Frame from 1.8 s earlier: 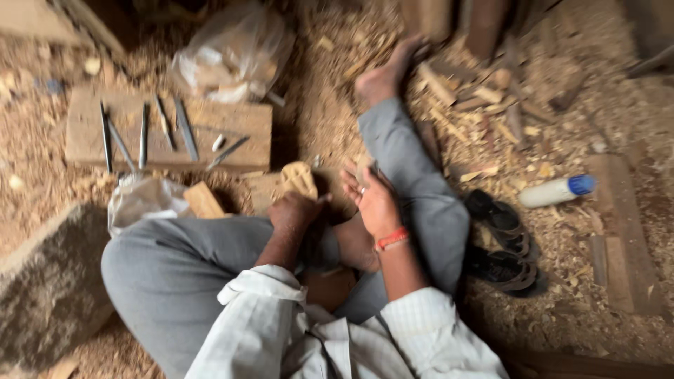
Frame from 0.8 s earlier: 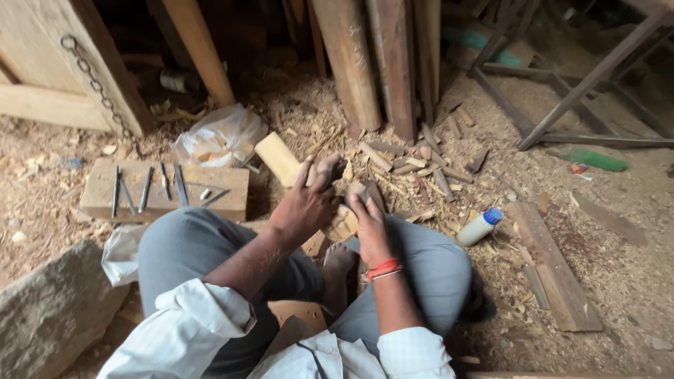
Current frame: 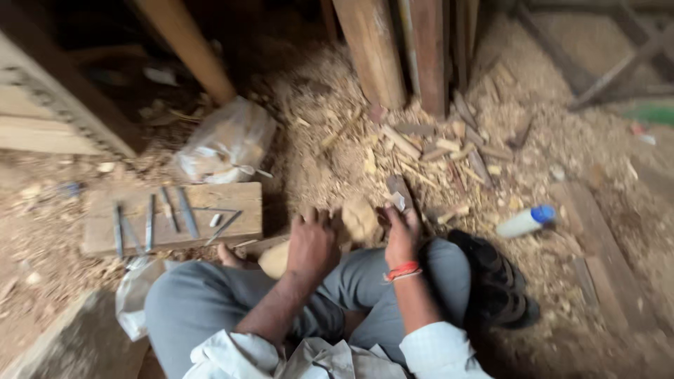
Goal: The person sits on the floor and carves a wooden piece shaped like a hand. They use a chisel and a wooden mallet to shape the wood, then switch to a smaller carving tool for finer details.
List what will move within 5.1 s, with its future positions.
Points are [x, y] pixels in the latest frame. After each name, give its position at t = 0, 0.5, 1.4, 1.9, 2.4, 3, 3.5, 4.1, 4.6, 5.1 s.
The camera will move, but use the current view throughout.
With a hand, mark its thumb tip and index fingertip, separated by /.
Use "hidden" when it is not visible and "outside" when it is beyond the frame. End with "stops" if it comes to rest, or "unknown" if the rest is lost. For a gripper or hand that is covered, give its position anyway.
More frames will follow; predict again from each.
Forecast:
carved wooden hand-shaped piece: [321, 240] [326, 256] [333, 249] [332, 244] [331, 242] [332, 240] [335, 244] [336, 245] [335, 242] [337, 250]
small piece of sandpaper: [397, 201] [351, 213] [337, 213] [327, 209] [326, 206] [328, 205] [331, 204] hidden hidden hidden
left hand: [336, 244]/[332, 219] [332, 250]/[307, 239] [330, 223]/[295, 205] [333, 229]/[312, 222] [326, 219]/[300, 216] [323, 224]/[297, 211] stops
right hand: [389, 206]/[389, 200] [348, 218]/[346, 211] [336, 219]/[337, 215] [331, 215]/[328, 209] [334, 214]/[329, 206] [333, 211]/[327, 205] [331, 201]/[328, 196] [334, 207]/[327, 202] [334, 207]/[330, 198] [332, 201]/[328, 198]

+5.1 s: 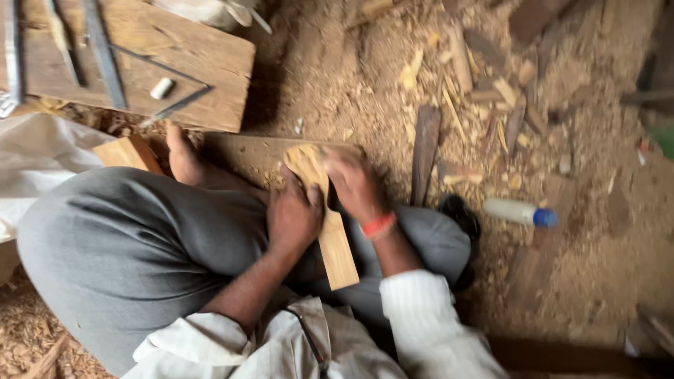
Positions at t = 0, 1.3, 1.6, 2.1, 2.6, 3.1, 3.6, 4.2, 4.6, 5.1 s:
carved wooden hand-shaped piece: [326, 216] [324, 207] [328, 206] [327, 210] [329, 209] [328, 206] [327, 206] [332, 212] [326, 202] [328, 198]
small piece of sandpaper: hidden hidden hidden [326, 148] [326, 148] [326, 147] [327, 147] [341, 156] [334, 151] [328, 149]
left hand: [317, 179]/[279, 157] [316, 182]/[282, 160] [317, 179]/[283, 158] [317, 180]/[281, 157] [319, 180]/[284, 157] [318, 178]/[285, 156] [319, 180]/[281, 156] [356, 220]/[287, 167] [344, 215]/[291, 162] [350, 214]/[304, 164]
right hand: [326, 155]/[319, 148] [326, 159]/[320, 149] [328, 160]/[321, 151] [333, 164]/[327, 154] [334, 156]/[327, 146] [334, 159]/[325, 150] [332, 168]/[328, 158] [340, 161]/[339, 145] [334, 151]/[334, 145] [329, 150]/[333, 147]

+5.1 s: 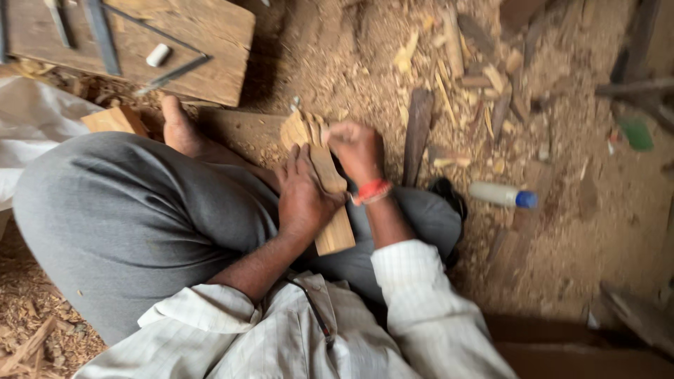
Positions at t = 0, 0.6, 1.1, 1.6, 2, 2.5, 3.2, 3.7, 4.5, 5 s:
carved wooden hand-shaped piece: [324, 181] [324, 189] [333, 209] [312, 89] [316, 85] [326, 82] [327, 87] [322, 82] [329, 89] [327, 88]
small piece of sandpaper: [325, 135] [333, 141] [356, 139] [360, 139] [359, 137] [332, 126] [332, 127] [330, 119] [336, 130] [334, 131]
left hand: [345, 198]/[303, 146] [344, 204]/[295, 154] [337, 237]/[329, 174] [329, 101]/[344, 92] [331, 97]/[346, 90] [329, 94]/[349, 61] [335, 88]/[349, 59] [334, 92]/[341, 71] [334, 92]/[346, 67] [337, 92]/[351, 59]
right hand: [327, 135]/[331, 133] [328, 149]/[329, 144] [360, 138]/[355, 133] [361, 143]/[357, 130] [355, 142]/[358, 126] [333, 126]/[335, 124] [333, 123]/[332, 121] [329, 126]/[340, 127] [333, 127]/[339, 127] [334, 130]/[338, 131]

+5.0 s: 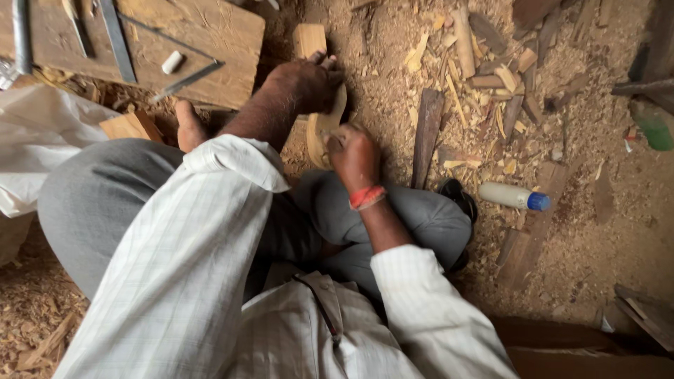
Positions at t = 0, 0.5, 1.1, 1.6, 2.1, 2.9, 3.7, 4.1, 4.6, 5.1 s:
small piece of sandpaper: [331, 140] [334, 143] [331, 138] [334, 136] [333, 155] [331, 138] hidden hidden hidden [341, 139]

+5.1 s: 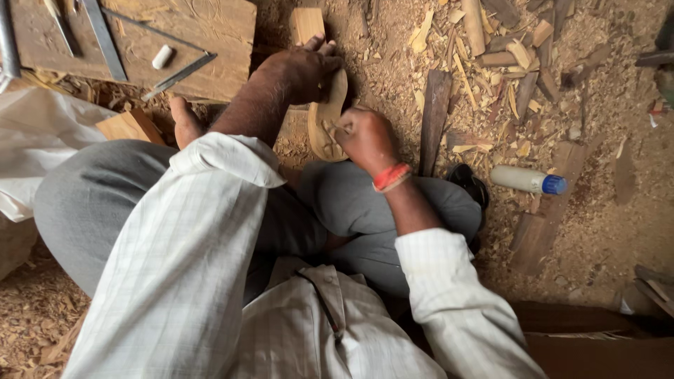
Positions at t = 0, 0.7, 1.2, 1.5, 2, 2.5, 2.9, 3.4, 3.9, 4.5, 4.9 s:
small piece of sandpaper: [336, 130] [366, 139] [387, 145] [399, 149] [363, 147] [331, 138] [336, 137] [338, 138] [339, 139] [332, 135] [334, 132]
left hand: [325, 94]/[342, 55] [325, 88]/[341, 51] [326, 96]/[343, 56] [328, 91]/[337, 74] [322, 153]/[303, 137] [343, 164]/[300, 120] [341, 165]/[302, 123] [343, 167]/[304, 129] [343, 164]/[304, 126] stops
right hand: [332, 128]/[336, 125] [330, 121]/[331, 122] [331, 120]/[332, 117] [410, 141]/[399, 138] [363, 147]/[362, 137] [330, 137]/[341, 136] [334, 130]/[343, 131] [335, 132]/[339, 127] [336, 135]/[340, 125] [334, 129]/[343, 129] [336, 132]/[343, 132]

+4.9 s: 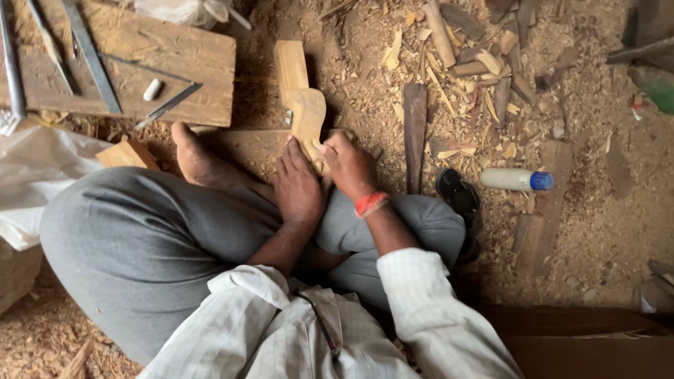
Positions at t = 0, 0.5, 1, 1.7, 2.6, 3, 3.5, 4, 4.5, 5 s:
carved wooden hand-shaped piece: [304, 108] [306, 100] [300, 101] [301, 90] [301, 96] [306, 98] [298, 121] [312, 175] [313, 174] [309, 165]
small piece of sandpaper: [319, 146] [327, 152] [326, 142] [318, 130] [326, 146] [353, 151] [343, 172] [352, 213] [346, 222] [348, 211]
left hand: [331, 174]/[288, 140] [326, 171]/[295, 131] [327, 168]/[297, 131] [327, 167]/[299, 130] [318, 158]/[296, 128] [309, 157]/[285, 126] [304, 138]/[293, 135] [315, 189]/[319, 187] [310, 181]/[311, 176] [302, 177]/[313, 171]
right hand: [320, 146]/[327, 146] [326, 151]/[332, 150] [328, 144]/[335, 141] [315, 134]/[326, 134] [324, 148]/[332, 146] [353, 155]/[357, 146] [339, 172]/[347, 169] [353, 221]/[358, 220] [344, 215]/[351, 214] [348, 212]/[353, 211]

